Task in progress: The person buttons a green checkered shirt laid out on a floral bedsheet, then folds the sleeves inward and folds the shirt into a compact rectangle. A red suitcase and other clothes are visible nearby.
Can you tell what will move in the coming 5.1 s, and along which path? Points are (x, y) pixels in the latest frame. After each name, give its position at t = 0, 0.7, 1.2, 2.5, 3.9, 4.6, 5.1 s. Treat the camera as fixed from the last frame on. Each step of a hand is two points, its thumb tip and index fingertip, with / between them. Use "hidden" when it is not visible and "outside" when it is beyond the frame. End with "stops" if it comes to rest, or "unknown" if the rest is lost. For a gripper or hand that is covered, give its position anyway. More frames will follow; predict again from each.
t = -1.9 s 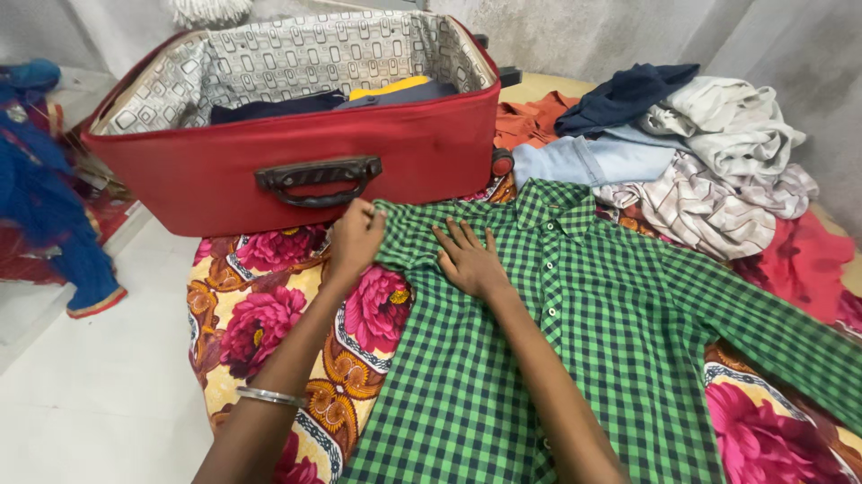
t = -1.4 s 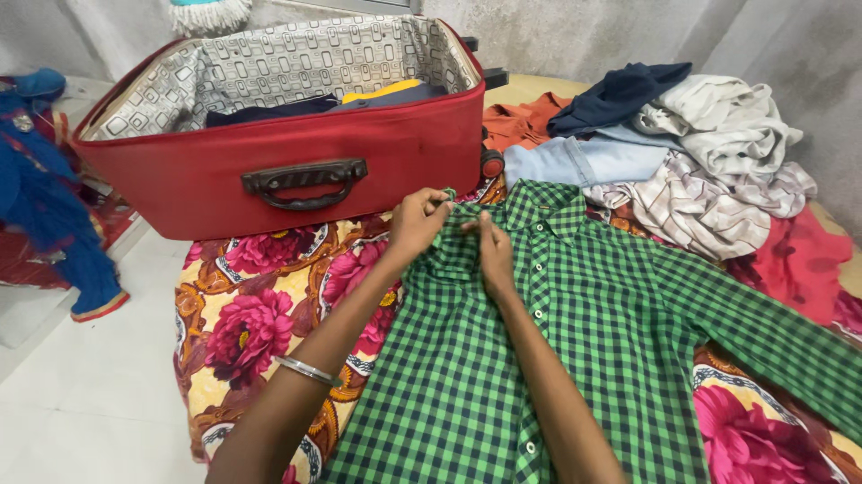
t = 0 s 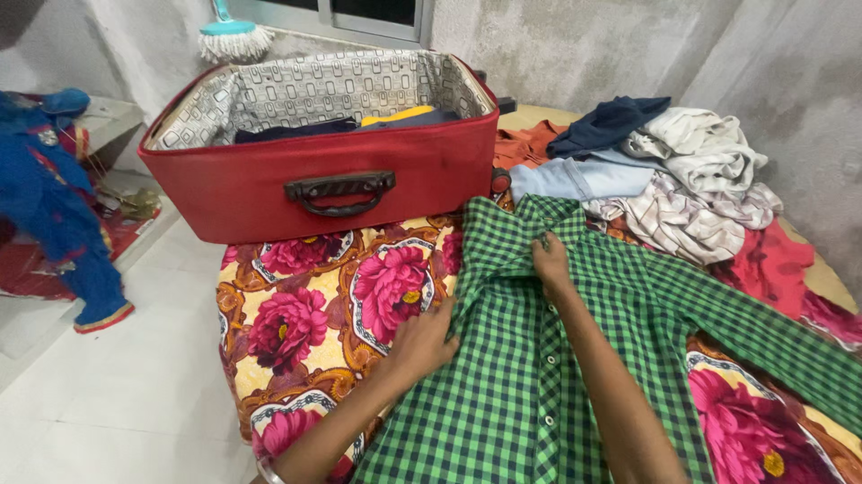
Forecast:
green checkered shirt: (552, 356) (549, 383) (559, 382) (560, 365) (533, 354) (550, 358) (516, 349)
left hand: (455, 338)/(448, 298) (401, 443)/(381, 372) outside outside (637, 334)/(638, 328) (743, 379)/(737, 330) (743, 374)/(737, 327)
right hand: (533, 241)/(532, 239) (534, 260)/(555, 236) (554, 259)/(569, 242) (488, 236)/(495, 235) (757, 304)/(776, 319) (838, 359)/outside outside/(794, 417)

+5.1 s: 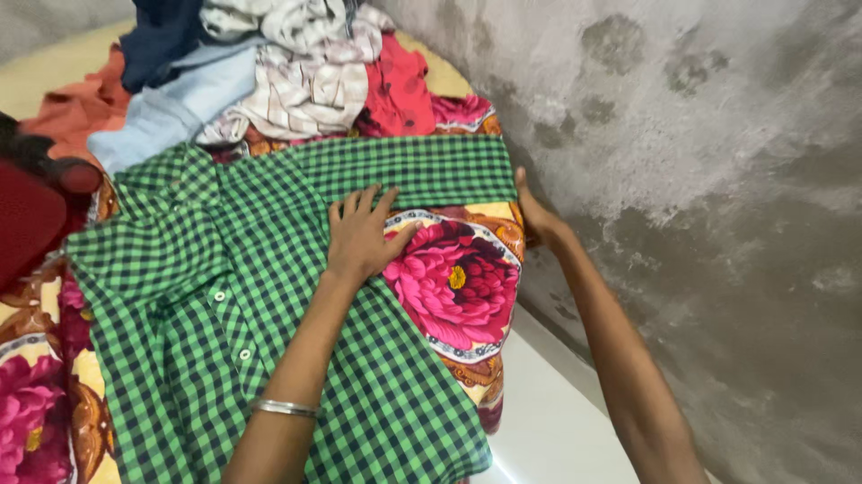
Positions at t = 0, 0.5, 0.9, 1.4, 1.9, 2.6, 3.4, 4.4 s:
green checkered shirt: (269, 336) (272, 324) (274, 329) (274, 329) (263, 307) (265, 319) (273, 319) (293, 323)
left hand: (416, 228)/(394, 191) (414, 226)/(396, 191) (414, 224)/(393, 194) (409, 206)/(394, 198) (394, 183)/(381, 168) (414, 175)/(414, 185) (313, 159)/(312, 180) (314, 216)/(300, 202)
right hand: (520, 176)/(486, 213) (518, 166)/(525, 154) (459, 200)/(458, 173) (454, 208)/(458, 176) (480, 174)/(485, 160) (451, 167)/(450, 147) (380, 221)/(368, 174) (372, 180)/(390, 145)

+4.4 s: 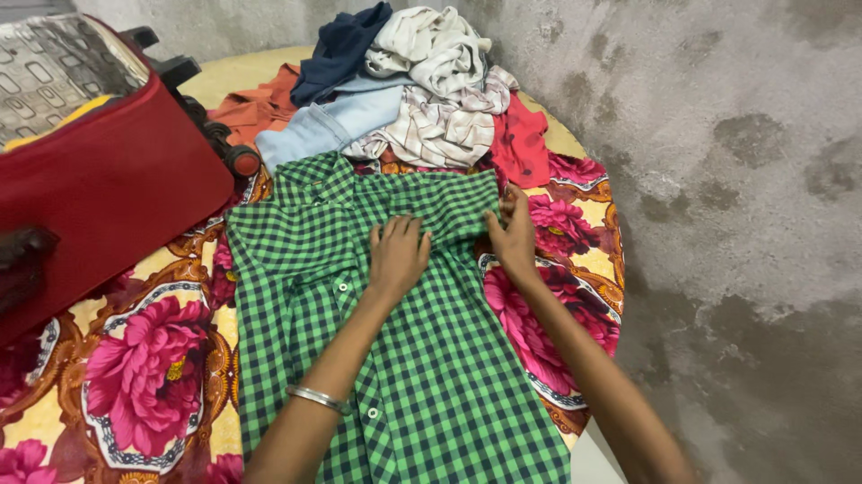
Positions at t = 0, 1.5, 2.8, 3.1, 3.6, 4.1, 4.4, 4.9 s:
green checkered shirt: (384, 329) (365, 348) (370, 351) (371, 367) (371, 374) (360, 372) stops
left hand: (428, 235)/(418, 220) (339, 222)/(320, 204) (401, 212)/(388, 201) (428, 309)/(427, 304) outside/(540, 434) outside/(544, 454) outside outside
right hand: (486, 215)/(509, 187) (415, 301)/(414, 294) (420, 286)/(413, 280) (417, 295)/(411, 277) (415, 299)/(411, 276) (417, 288)/(414, 273) (417, 288)/(413, 268) (414, 292)/(413, 264)

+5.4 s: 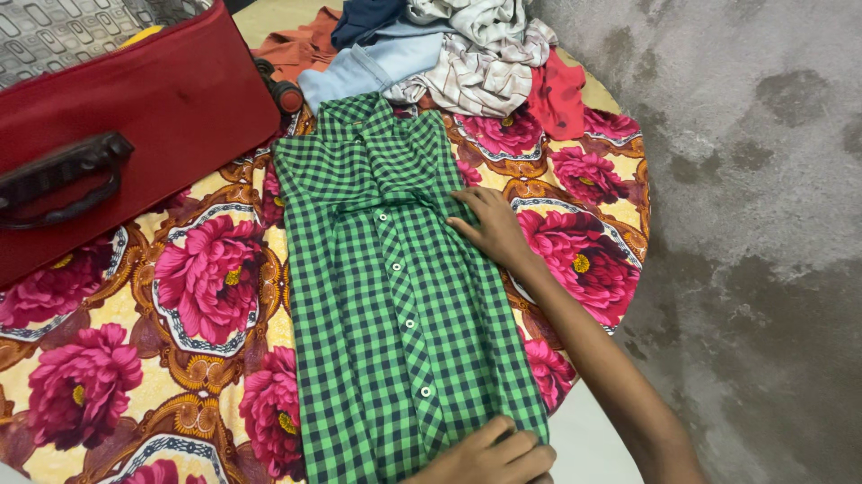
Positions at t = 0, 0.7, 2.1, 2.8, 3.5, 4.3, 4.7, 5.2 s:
green checkered shirt: (401, 285) (400, 285) (400, 307) (400, 307) (400, 307) (411, 317) (418, 343) (422, 347)
left hand: (542, 476)/(528, 472) (432, 322)/(432, 313) (397, 360)/(359, 313) (401, 404)/(370, 347) outside/(335, 482) outside outside outside
right hand: (448, 223)/(453, 192) (452, 214)/(455, 189) (435, 310)/(448, 255) (451, 392)/(458, 327) (556, 427)/(543, 388) outside (528, 474)/(572, 446) (541, 445)/(560, 432)

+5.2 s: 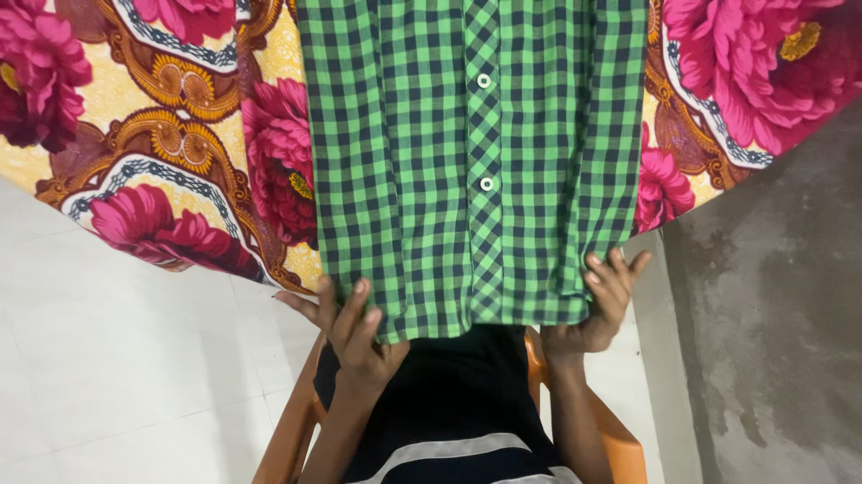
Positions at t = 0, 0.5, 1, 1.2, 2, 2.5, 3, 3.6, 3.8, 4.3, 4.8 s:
green checkered shirt: (474, 114) (507, 87) (484, 71) (487, 66) (481, 66) (483, 58) (508, 36) outside outside outside outside
left hand: (411, 324)/(378, 302) (352, 288)/(288, 288) (330, 225)/(219, 177) (337, 226)/(180, 181) (345, 217)/(335, 194) (354, 257)/(336, 215) (318, 212)/(312, 193) outside outside outside outside
right hand: (559, 278)/(593, 280) (646, 268)/(681, 266) (628, 198)/(673, 170) (614, 197)/(690, 148) (625, 178)/(635, 178) (573, 252)/(641, 176) (649, 206)/(657, 197) outside outside outside outside

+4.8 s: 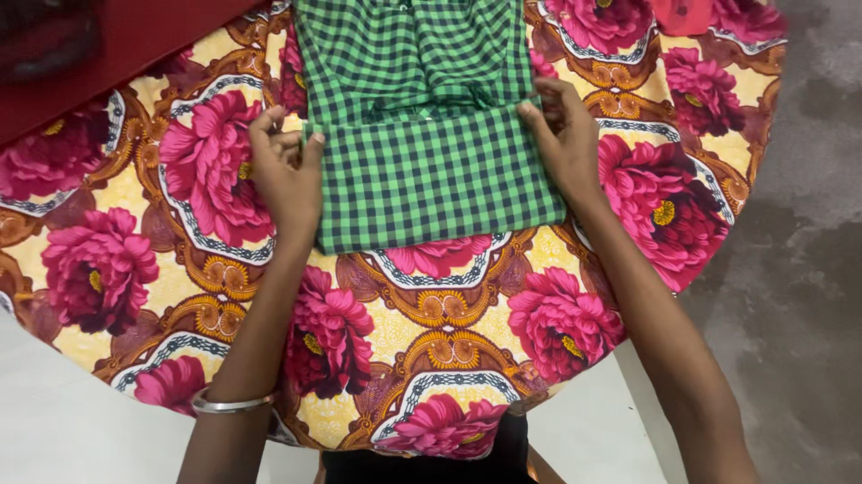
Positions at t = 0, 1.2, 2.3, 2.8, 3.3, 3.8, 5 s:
left hand: (319, 139)/(281, 113) (398, 195)/(356, 137) (339, 151)/(301, 117) (318, 149)/(313, 131) (322, 158)/(324, 139) (316, 128)/(315, 112) (353, 159)/(328, 126)
right hand: (524, 106)/(537, 85) (463, 185)/(476, 122) (528, 127)/(529, 95) (518, 137)/(553, 91) (520, 124)/(533, 95) (537, 118)/(548, 95) (513, 131)/(521, 99)

